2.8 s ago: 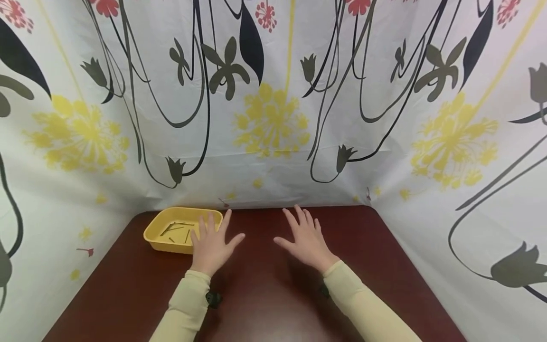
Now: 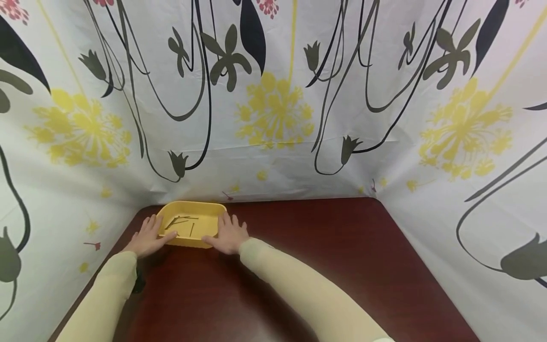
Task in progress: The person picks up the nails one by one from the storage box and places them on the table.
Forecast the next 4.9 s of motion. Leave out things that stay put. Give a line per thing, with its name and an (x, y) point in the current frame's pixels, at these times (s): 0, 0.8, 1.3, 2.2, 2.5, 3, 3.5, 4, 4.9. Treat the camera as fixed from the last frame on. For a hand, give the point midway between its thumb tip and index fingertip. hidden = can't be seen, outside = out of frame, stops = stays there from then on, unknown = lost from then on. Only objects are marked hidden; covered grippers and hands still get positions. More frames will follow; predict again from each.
yellow plastic storage box: (191, 223) (198, 225) (207, 228) (227, 230) (233, 232) (246, 235) (257, 239) (269, 244) (284, 248)
left hand: (172, 224) (177, 228) (185, 227) (202, 231) unknown
right hand: (217, 226) (226, 226) (234, 225) (260, 227) (267, 230) (281, 233) (293, 236) (304, 241) (321, 247)

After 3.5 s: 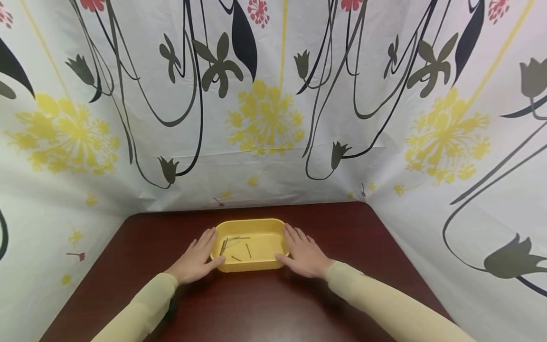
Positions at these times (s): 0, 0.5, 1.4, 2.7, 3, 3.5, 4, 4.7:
yellow plastic storage box: (250, 244) (261, 249) (277, 253) stops
left hand: (224, 245) (235, 249) (249, 253) unknown
right hand: (285, 241) (296, 246) (313, 251) (279, 256) (271, 258) (267, 267) stops

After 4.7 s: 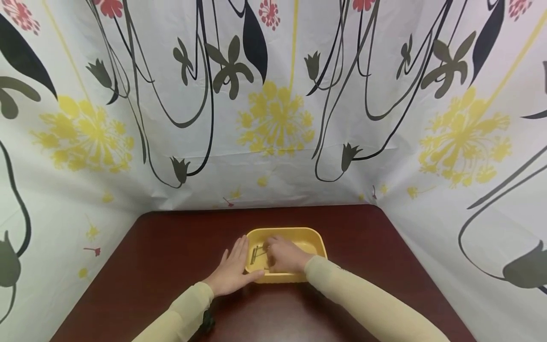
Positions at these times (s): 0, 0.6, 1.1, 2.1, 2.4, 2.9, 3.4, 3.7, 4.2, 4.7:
thin metal nail: hidden hidden hidden (317, 241) (328, 242) (339, 249) (343, 257) stops
right hand: (275, 268) (282, 264) (291, 255) (325, 244) (335, 245) (347, 252) (351, 260) (352, 259) (353, 259) (350, 252)

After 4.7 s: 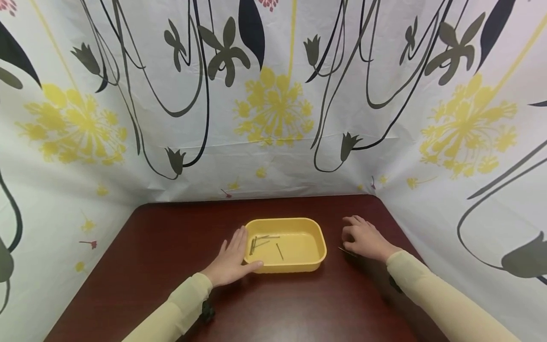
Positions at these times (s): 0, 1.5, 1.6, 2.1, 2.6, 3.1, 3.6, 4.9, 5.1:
thin metal nail: (279, 251) (279, 251) (279, 251) (279, 251) (279, 251) (279, 251) (281, 250) (288, 243) (293, 241)
right hand: (350, 244) (298, 235) (296, 237) (288, 245) (284, 251) (284, 255) (286, 256) (292, 247) (297, 243)

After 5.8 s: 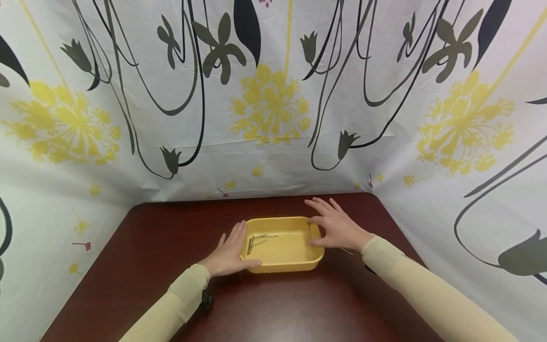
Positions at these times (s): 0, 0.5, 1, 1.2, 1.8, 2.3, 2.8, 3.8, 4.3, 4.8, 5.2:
thin metal nail: (310, 232) (327, 233) (344, 241) (349, 245) (352, 248) stops
right hand: (314, 234) (331, 235) (347, 243) (352, 247) (355, 250) (354, 250) (349, 240) (312, 221) (284, 226) (267, 233) (263, 237)

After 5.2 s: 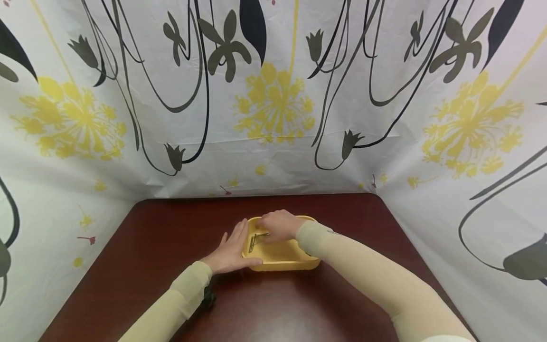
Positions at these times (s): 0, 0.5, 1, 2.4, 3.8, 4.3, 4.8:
thin metal nail: (262, 234) (261, 234) hidden (264, 231) (300, 219) (324, 224) (339, 237)
right hand: (265, 235) (267, 238) (266, 238) (271, 232) (304, 220) (329, 225) (344, 237)

